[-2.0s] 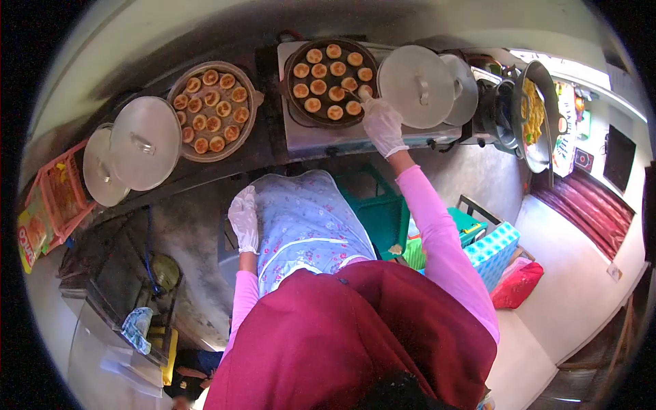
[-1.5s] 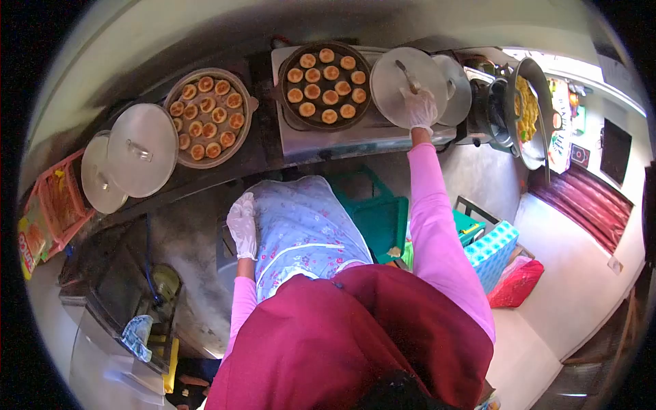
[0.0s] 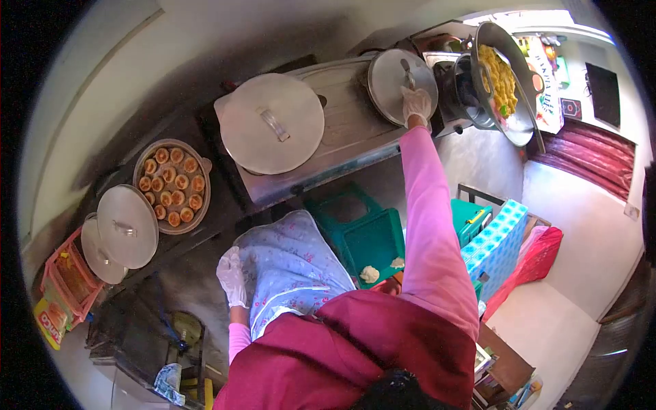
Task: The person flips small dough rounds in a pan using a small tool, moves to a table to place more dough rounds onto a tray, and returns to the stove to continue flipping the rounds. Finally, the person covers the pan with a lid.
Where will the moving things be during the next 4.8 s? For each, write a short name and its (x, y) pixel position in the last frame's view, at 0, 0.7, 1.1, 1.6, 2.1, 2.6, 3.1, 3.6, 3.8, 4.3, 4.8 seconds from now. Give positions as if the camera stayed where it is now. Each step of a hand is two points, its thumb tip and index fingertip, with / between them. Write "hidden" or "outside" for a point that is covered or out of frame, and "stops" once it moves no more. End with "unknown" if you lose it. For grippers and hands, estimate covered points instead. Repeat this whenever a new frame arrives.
small metal spatula: (408, 74) (426, 91) (407, 70) (409, 86) (142, 208) (115, 225) (149, 189) (149, 185) (148, 187) (90, 261) (95, 244)
round aluminium lid: (403, 86) (420, 106) (402, 85) (400, 87) stops
round aluminium lid: (127, 227) (127, 227) (127, 227) (127, 227) (127, 227) (131, 223) (167, 191) stops
round aluminium lid: (101, 253) (101, 253) (101, 253) (101, 253) (101, 253) (101, 253) (101, 253) (101, 253) (101, 253) (101, 257) (108, 241)
left hand: (236, 252)/(236, 248) (241, 244)/(242, 241) (242, 248)/(244, 245) (236, 254)/(237, 251) (197, 276)/(199, 271) (163, 311)/(163, 306) (161, 309)/(162, 304) (166, 321)/(165, 315) (170, 322)/(169, 317) (157, 316)/(158, 310) (135, 317)/(136, 313)
right hand: (402, 87)/(411, 93) (422, 105)/(430, 112) (402, 87)/(412, 93) (400, 95)/(405, 91) (144, 222)/(154, 211) (122, 238)/(130, 224) (157, 205)/(172, 197) (161, 202)/(167, 192) (154, 203)/(171, 193) (98, 268)/(103, 257) (103, 257)/(107, 245)

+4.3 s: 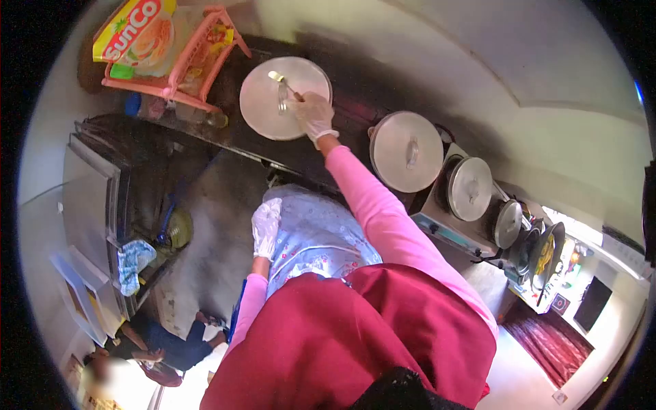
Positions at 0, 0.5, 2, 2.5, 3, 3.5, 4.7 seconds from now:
small metal spatula: (286, 85) (327, 92) (311, 111) (303, 110) (309, 101) (303, 94) (291, 103)
round aluminium lid: (285, 98) (332, 108) (445, 182) stops
small dough round: hidden hidden (300, 100) (301, 98) (300, 97) (299, 96) (293, 83)
left hand: (277, 205)/(280, 201) (228, 176)/(232, 174) (295, 107)/(295, 111) (281, 106)/(281, 110) (294, 105)/(294, 107) (289, 100)/(288, 95) (268, 93)/(267, 92)
right hand: (289, 102)/(302, 104) (323, 108)/(331, 108) (311, 118)/(317, 118) (304, 115)/(311, 116) (307, 115)/(315, 111) (298, 103)/(303, 98) (293, 115)/(297, 110)

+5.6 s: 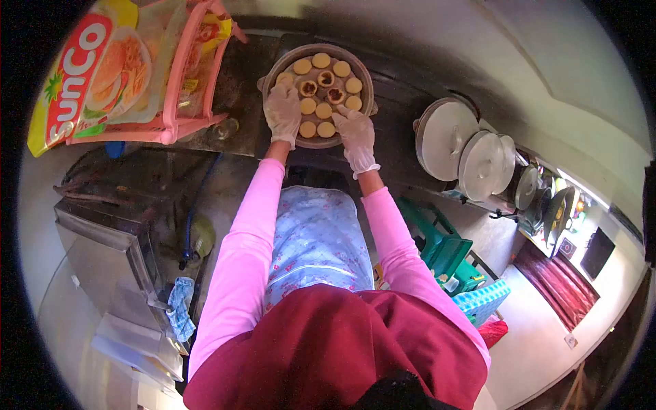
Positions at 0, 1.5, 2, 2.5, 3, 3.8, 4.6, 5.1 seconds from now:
small metal spatula: (336, 108) (329, 99) (334, 98) (324, 126) (330, 117) (327, 121) (325, 103) (388, 134)
small dough round: (308, 106) (308, 106) (315, 102) (309, 111) (309, 108) (307, 105) (304, 105) (345, 107)
left hand: (295, 87)/(290, 83) (295, 117)/(293, 118) (308, 111)/(303, 108) (304, 114)/(300, 110) (303, 112)/(300, 109) (300, 108)/(296, 103) (292, 116)/(294, 105) (275, 144)/(282, 133)
right hand: (336, 116)/(338, 110) (337, 104)/(336, 101) (349, 111)/(350, 104) (342, 141)/(344, 135) (341, 132)/(342, 131) (333, 131)/(338, 128) (336, 108)/(334, 104) (404, 156)/(399, 147)

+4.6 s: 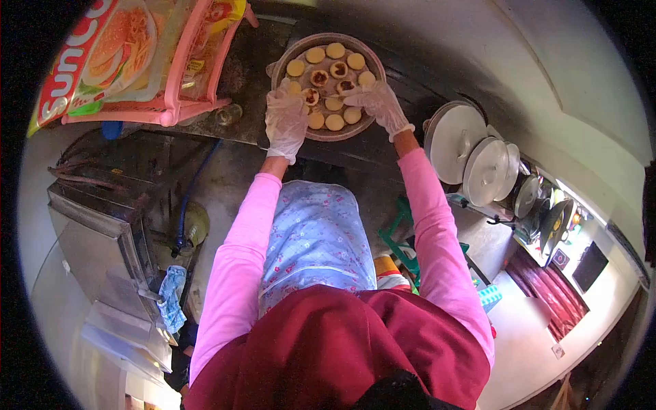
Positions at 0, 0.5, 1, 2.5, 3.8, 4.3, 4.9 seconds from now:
small metal spatula: (336, 95) (401, 133) (478, 315) (441, 350) (428, 362) (422, 366) (425, 360)
small dough round: (311, 96) (384, 111) (485, 297) (444, 344) (427, 356) (422, 360) (423, 352)
left hand: (300, 106)/(303, 95) (281, 134)/(288, 123) (298, 134)/(307, 126) (465, 245)/(470, 237) (471, 264)/(473, 256) (470, 264)/(469, 256) (470, 297)/(470, 293)
right hand: (347, 102)/(345, 97) (416, 158)/(411, 147) (468, 329)/(468, 321) (439, 352)/(438, 349) (426, 364)/(425, 361) (420, 369)/(419, 366) (423, 359)/(422, 358)

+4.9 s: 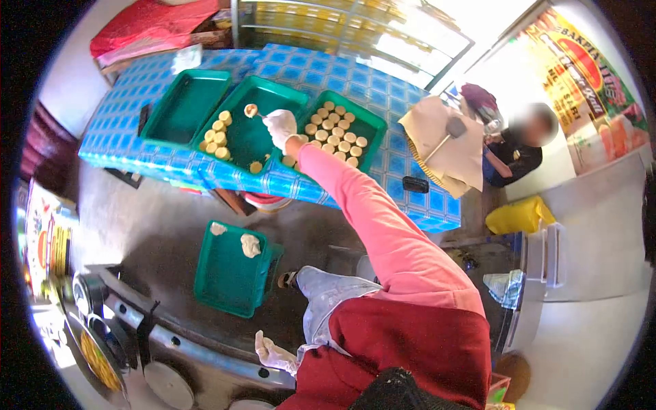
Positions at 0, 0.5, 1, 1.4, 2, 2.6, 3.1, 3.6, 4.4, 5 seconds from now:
small metal spatula: (261, 116) (236, 127) (258, 368) (322, 409) outside (387, 402) stops
left hand: (264, 339)/(257, 334) (251, 331)/(244, 324) (292, 356)/(285, 351) (348, 399)/(343, 397) (390, 383)/(388, 383) (409, 388)/(408, 388) (406, 392)/(405, 392) (400, 394)/(401, 394) (395, 393)/(396, 391) (394, 394)/(396, 392)
right hand: (266, 122)/(267, 125) (252, 138)/(249, 136) (269, 364)/(269, 363) (328, 402)/(323, 399) outside (385, 402)/(383, 402) (384, 399)/(383, 399) (383, 403)/(385, 405) (384, 399)/(389, 402) (383, 402)/(380, 402)

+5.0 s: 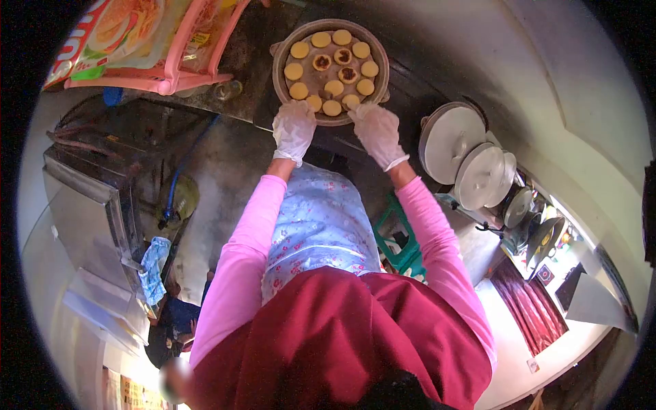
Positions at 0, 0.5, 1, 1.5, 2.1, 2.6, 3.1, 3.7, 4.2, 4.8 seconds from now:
small metal spatula: (338, 102) (331, 101) (338, 110) (333, 111) (333, 106) (324, 114) (326, 105) (358, 106) (350, 99) (322, 87)
left hand: (312, 109)/(306, 112) (304, 109)/(299, 109) (300, 110)/(300, 105) (297, 114)/(295, 106) (297, 110)/(293, 105) (295, 106)/(291, 102) (311, 103)/(308, 98) (327, 93)/(322, 79) (322, 90)/(319, 78) (277, 89)/(274, 80)
right hand: (352, 114)/(355, 109) (341, 108)/(338, 100) (357, 125)/(352, 115) (349, 134)/(347, 117) (341, 125)/(342, 113) (331, 137)/(331, 124) (336, 128)/(338, 123) (365, 121)/(368, 114) (351, 112)/(356, 102) (322, 99)/(326, 93)

